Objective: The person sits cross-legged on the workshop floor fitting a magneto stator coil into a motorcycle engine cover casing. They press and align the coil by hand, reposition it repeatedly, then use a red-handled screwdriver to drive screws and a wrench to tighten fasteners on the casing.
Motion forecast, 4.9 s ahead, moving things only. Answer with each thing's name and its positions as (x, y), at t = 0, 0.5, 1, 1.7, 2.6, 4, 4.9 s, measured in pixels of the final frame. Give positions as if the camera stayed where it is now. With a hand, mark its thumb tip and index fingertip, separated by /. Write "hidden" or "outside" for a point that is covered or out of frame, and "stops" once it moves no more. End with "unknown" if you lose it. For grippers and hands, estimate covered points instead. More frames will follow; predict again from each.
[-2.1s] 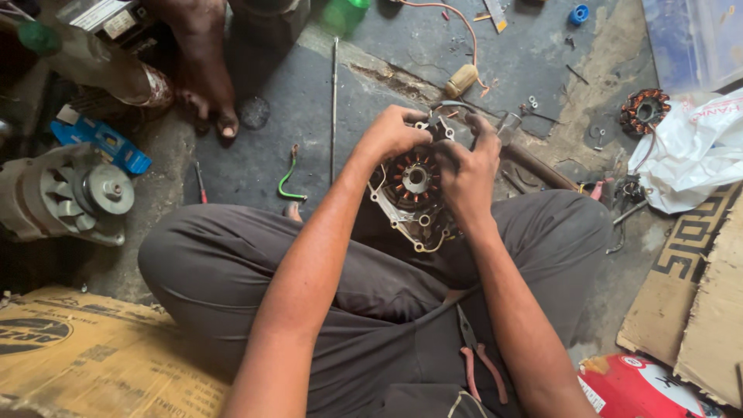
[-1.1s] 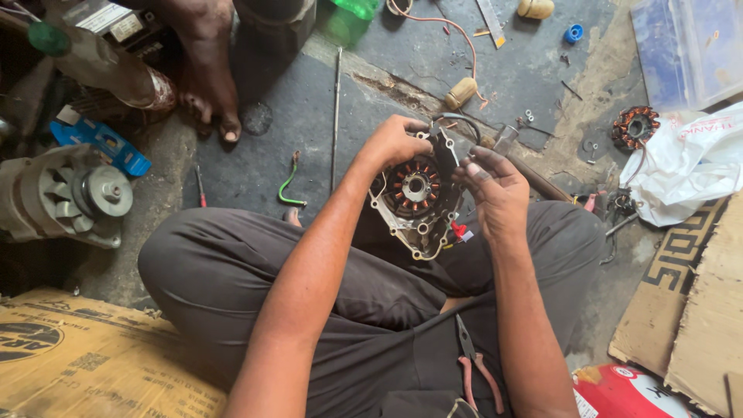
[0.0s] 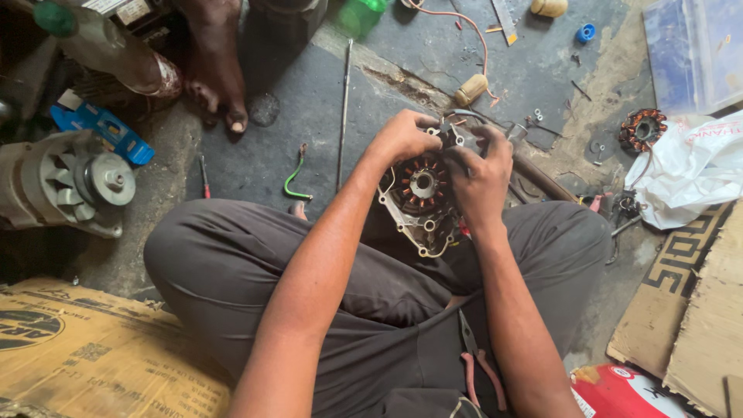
left hand: (444, 144)/(443, 123) (441, 143)/(427, 92) (414, 151)/(431, 138) (413, 152)/(435, 140) (437, 139)/(445, 136) (439, 138)/(448, 132) (421, 140)/(434, 135)
right hand: (447, 163)/(452, 148) (479, 155)/(483, 148) (493, 164)/(494, 158) (469, 171)/(467, 150) (459, 159)/(465, 146) (461, 169)/(452, 156) (451, 174)/(446, 151)

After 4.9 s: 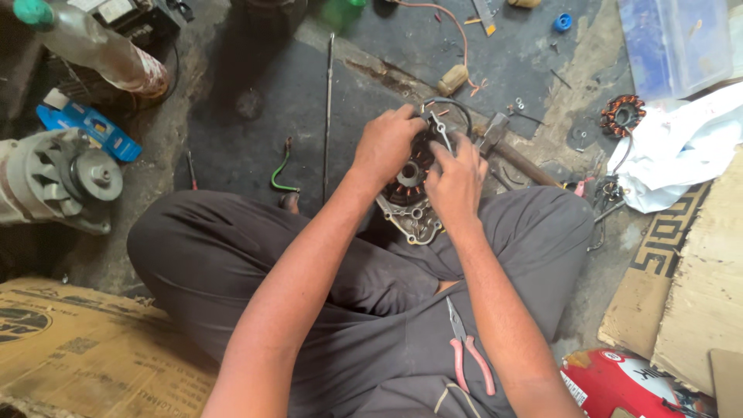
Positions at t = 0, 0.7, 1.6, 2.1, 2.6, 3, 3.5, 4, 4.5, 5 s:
long thin metal rod: (329, 116) (329, 116) (329, 116) (329, 116) (334, 112) (287, 23) (567, 133) (529, 125) (527, 127) (501, 110)
left hand: (408, 134)/(421, 128) (411, 134)/(425, 117) (407, 140)/(416, 120) (412, 130)/(423, 116) (420, 133)/(426, 117) (423, 143)/(426, 121) (414, 136)/(424, 117) stops
right hand: (438, 166)/(433, 143) (439, 161)/(436, 143) (555, 274)/(562, 263) (484, 197)/(483, 172) (318, 162)/(327, 160) (321, 67)/(319, 56) (556, 134)/(575, 121) (517, 129)/(531, 114) (514, 130)/(525, 118) (494, 114)/(499, 96)

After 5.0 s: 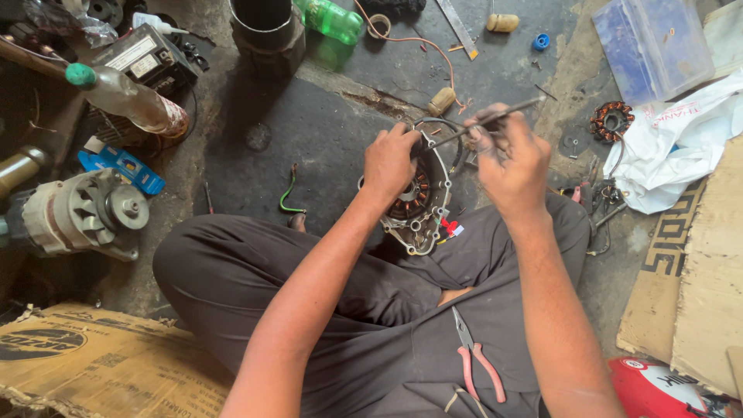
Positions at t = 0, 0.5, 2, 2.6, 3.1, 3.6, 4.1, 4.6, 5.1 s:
long thin metal rod: (484, 123) (507, 133) (519, 144) (505, 139) (466, 119) (664, 104) (635, 97) (580, 85) (580, 85)
red-handled screwdriver: hidden hidden hidden hidden hidden hidden (584, 41) (713, 261) (540, 178)
right hand: (482, 128)/(484, 112) (497, 137)/(502, 126) (505, 146)/(509, 138) (494, 145)/(496, 134) (459, 129)/(462, 118) (604, 121)/(627, 99) (549, 67)/(580, 38) (698, 271)/outside (588, 191)/(634, 180)

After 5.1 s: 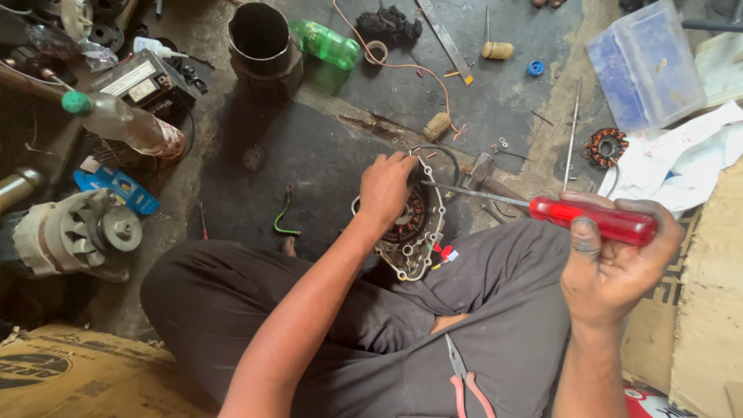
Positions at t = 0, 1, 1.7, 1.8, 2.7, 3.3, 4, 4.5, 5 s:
red-handled screwdriver: (534, 207) (496, 177) (477, 166) (474, 165) (477, 168) (469, 163) (478, 168) (479, 159) (474, 172)
left hand: (405, 183)/(415, 163) (405, 182)/(413, 166) (396, 178)/(413, 166) (395, 173)/(413, 161) stops
right hand: (581, 222)/(628, 212) (537, 185)/(569, 141) (501, 157)/(530, 108) (503, 159)/(526, 115) (502, 154)/(523, 109) (503, 161)/(525, 116) (515, 156)/(547, 108) (510, 156)/(537, 105) (502, 165)/(525, 115)

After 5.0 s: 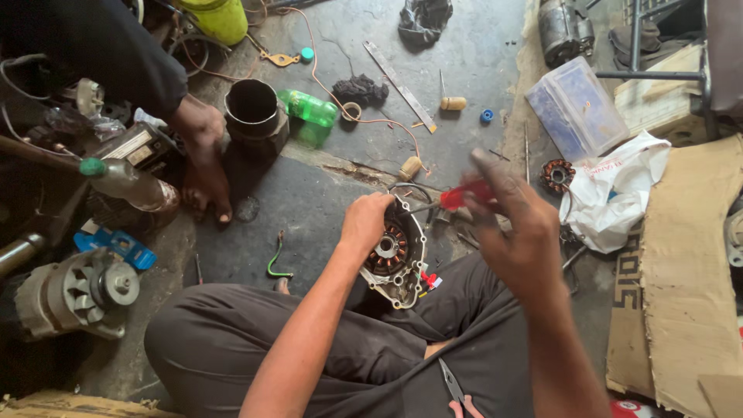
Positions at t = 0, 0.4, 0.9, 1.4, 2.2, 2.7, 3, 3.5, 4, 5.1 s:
red-handled screwdriver: (446, 201) (451, 205) (452, 194) (453, 197) (438, 192) (686, 249) (656, 361) (536, 360) (606, 368) (641, 297)
left hand: (379, 211)/(391, 201) (381, 209)/(392, 200) (382, 209)/(393, 200) (382, 208)/(393, 200) (378, 213)/(389, 201) (375, 219)/(378, 207) (365, 202)/(370, 184) (509, 211)/(508, 212) (461, 236)/(455, 233) (444, 288)/(449, 273)
right hand: (469, 193)/(481, 151) (470, 190)/(484, 154) (474, 191)/(505, 129) (467, 192)/(485, 148) (448, 200)/(470, 149) (708, 267)/(716, 261) (732, 362)/(703, 346) (552, 318)/(539, 303) (660, 346)/(653, 330) outside

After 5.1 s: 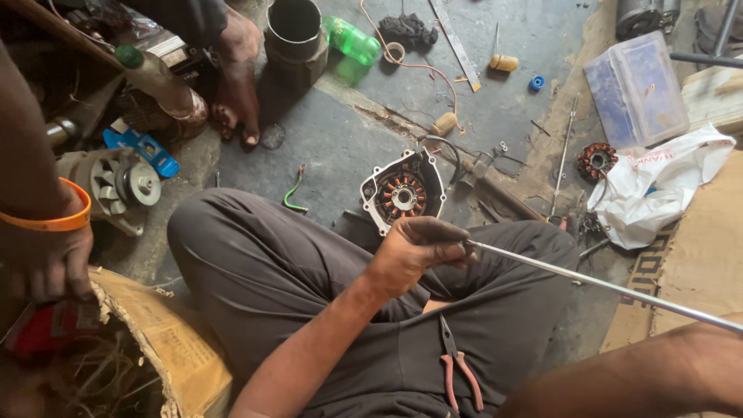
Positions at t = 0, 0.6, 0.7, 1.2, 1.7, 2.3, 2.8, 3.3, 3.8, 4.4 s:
red-handled screwdriver: (650, 300) (642, 316) (642, 297) (661, 213) (514, 115) (483, 127) (482, 128) (464, 136) (467, 123) (453, 121)
left hand: (453, 248)/(461, 235) (451, 247)/(458, 238) (449, 245)/(457, 237) (449, 206)/(453, 192) (410, 171)/(409, 156) (394, 172)/(412, 159) (396, 166)/(410, 163) (397, 162)/(407, 158) (401, 159)/(415, 144) (450, 155)/(453, 116)
right hand: outside outside/(742, 334) outside (730, 246)/(703, 232) (528, 127)/(574, 89) (488, 134)/(594, 97) (487, 134)/(579, 105) (468, 146)/(545, 106) (500, 108)/(542, 83) (477, 99)/(499, 49)

